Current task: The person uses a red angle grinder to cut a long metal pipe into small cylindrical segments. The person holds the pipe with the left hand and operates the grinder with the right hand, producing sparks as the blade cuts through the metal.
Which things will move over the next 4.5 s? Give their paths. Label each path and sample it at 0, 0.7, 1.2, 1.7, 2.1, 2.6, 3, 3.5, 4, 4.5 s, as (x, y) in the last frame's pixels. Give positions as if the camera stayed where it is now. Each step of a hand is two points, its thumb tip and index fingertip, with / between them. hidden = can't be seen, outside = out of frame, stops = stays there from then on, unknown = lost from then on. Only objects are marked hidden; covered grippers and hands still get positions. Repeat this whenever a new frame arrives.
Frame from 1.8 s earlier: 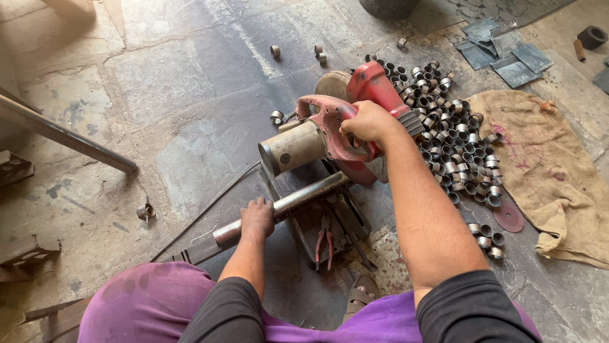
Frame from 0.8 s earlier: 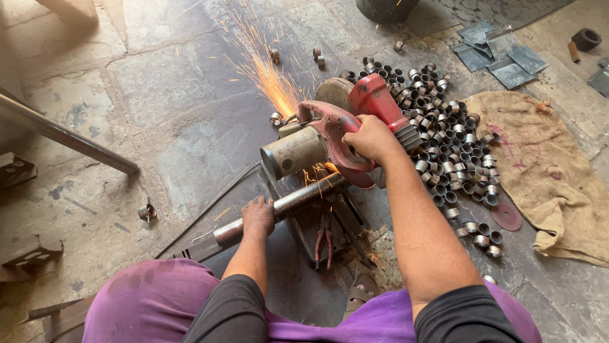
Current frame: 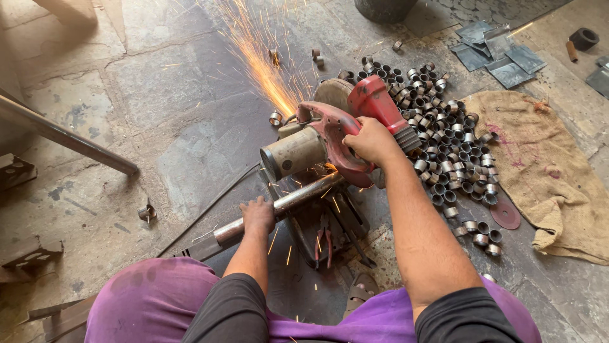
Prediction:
red chop saw: (336, 139) (337, 140) (338, 142) (340, 146) (340, 149) (342, 152) (344, 154) (344, 158) stops
left hand: (265, 215)/(270, 205) (265, 215)/(270, 204) (266, 213)/(270, 200) (267, 214)/(270, 202) (267, 216)/(271, 202) (266, 217)/(271, 203) (269, 216)/(271, 202) (280, 226)/(273, 205) stops
right hand: (347, 142)/(349, 134) (349, 144)/(351, 137) (351, 148)/(352, 139) (353, 155)/(356, 142) (354, 159)/(357, 145) (355, 165)/(358, 149) (357, 171)/(360, 154) (359, 176)/(363, 159) (360, 179)/(366, 162) (362, 182)/(367, 164)

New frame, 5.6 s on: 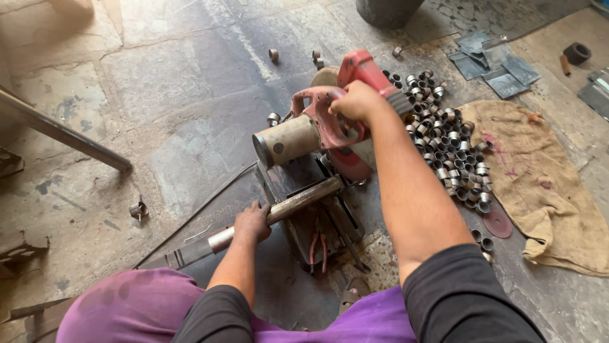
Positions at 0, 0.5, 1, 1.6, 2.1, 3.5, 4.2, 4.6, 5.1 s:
red chop saw: (328, 122) (324, 107) (325, 106) (319, 109) (320, 117) (326, 137) stops
shiny metal pipe: (276, 213) (268, 196) (300, 183) (263, 204) (280, 206) (276, 203) stops
left hand: (264, 228)/(268, 208) (261, 212)/(264, 188) (304, 184)/(307, 173) (250, 220)/(254, 199) (270, 221)/(276, 198) (263, 217)/(262, 206) stops
right hand: (332, 111)/(336, 110) (325, 92)/(336, 94) (331, 93)/(339, 96) (320, 93)/(331, 92) (327, 107)/(331, 105) (336, 138)/(339, 132) (337, 139)/(340, 133) stops

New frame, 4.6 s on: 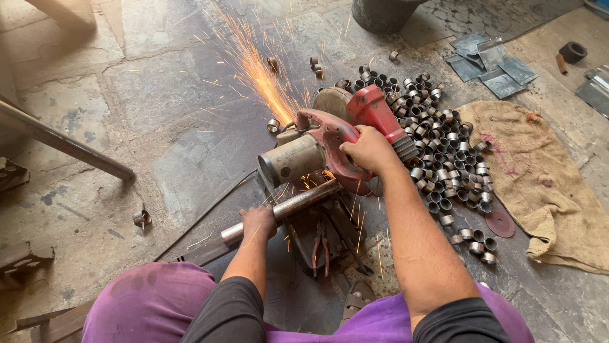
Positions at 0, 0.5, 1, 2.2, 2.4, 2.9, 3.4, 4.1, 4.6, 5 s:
red chop saw: (333, 146) (332, 147) (333, 149) (337, 156) (337, 157) (337, 159) (338, 161) (340, 165) (341, 167) (334, 135)
left hand: (266, 221)/(269, 213) (266, 221)/(269, 213) (267, 220)/(269, 211) (271, 222)/(275, 208) (274, 223)/(274, 207) (279, 224)/(272, 210) (279, 226)/(268, 210) (281, 229)/(268, 208) (278, 227)/(266, 204) (261, 225)/(264, 209)
right hand: (343, 148)/(347, 141) (342, 150)/(347, 145) (343, 154)/(349, 146) (349, 168)/(356, 155) (349, 169)/(356, 155) (350, 174)/(356, 159) (351, 178)/(357, 163) (353, 184)/(360, 167) (354, 189)/(364, 170) (344, 135)/(346, 131)

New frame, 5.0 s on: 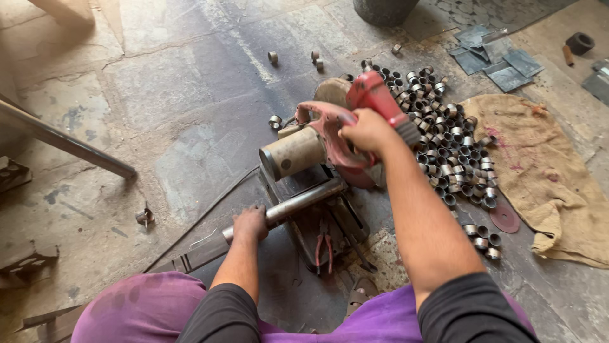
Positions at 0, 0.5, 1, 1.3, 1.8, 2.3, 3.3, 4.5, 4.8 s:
red chop saw: (333, 135) (324, 127) (324, 128) (325, 134) (327, 138) (326, 141) (328, 142) (329, 148) (329, 149)
left hand: (260, 226)/(263, 210) (273, 225)/(269, 206) (266, 224)/(263, 211) (266, 223)/(261, 214) (266, 224)/(262, 215) (264, 224)/(263, 214) (259, 220)/(262, 213) stops
right hand: (343, 135)/(345, 131) (331, 122)/(334, 120) (335, 123)/(335, 126) (335, 130)/(338, 131) (336, 138)/(340, 133) (337, 143)/(343, 138) (337, 148)/(344, 142) (341, 158)/(347, 142) (343, 162)/(349, 146)

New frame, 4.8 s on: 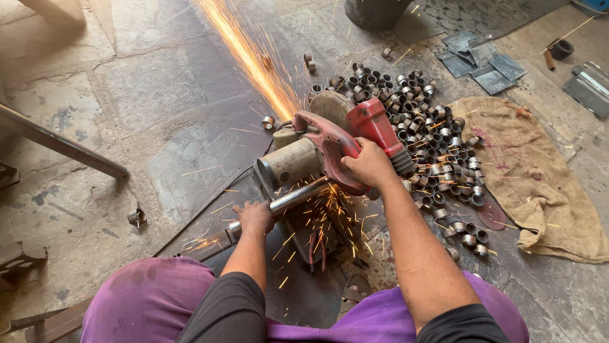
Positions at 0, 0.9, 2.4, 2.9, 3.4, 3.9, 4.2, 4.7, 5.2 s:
red chop saw: (331, 149) (335, 152) (339, 157) (338, 160) (328, 127) (327, 131) (327, 137) stops
left hand: (264, 217)/(267, 207) (273, 222)/(265, 210) (279, 225)/(263, 209) (272, 224)/(262, 192) (257, 223)/(262, 203) (264, 219)/(265, 208) stops
right hand: (344, 161)/(350, 145) (349, 170)/(354, 155) (352, 178)/(358, 162) (353, 182)/(359, 163) (337, 122)/(337, 120) (337, 131)/(338, 127) (340, 138)/(341, 131) (337, 141)/(341, 136) (338, 142)/(342, 136)

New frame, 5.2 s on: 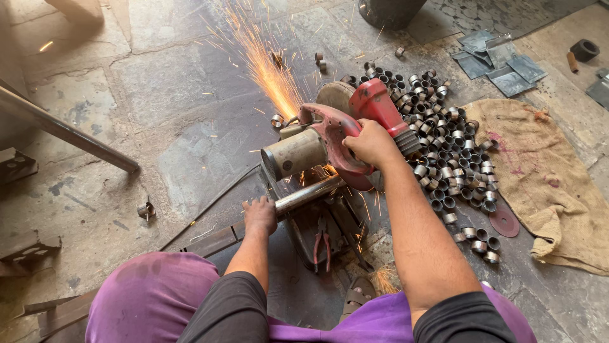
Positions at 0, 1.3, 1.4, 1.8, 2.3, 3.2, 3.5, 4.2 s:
red chop saw: (336, 139) (338, 142) (338, 143) (338, 145) (340, 148) (343, 151) (345, 152) (347, 156)
right hand: (347, 142)/(351, 136) (349, 148)/(353, 138) (349, 149)/(354, 138) (352, 153)/(356, 140) (353, 159)/(356, 145) (357, 167)/(362, 153) (357, 170)/(363, 155) (360, 177)/(368, 161)

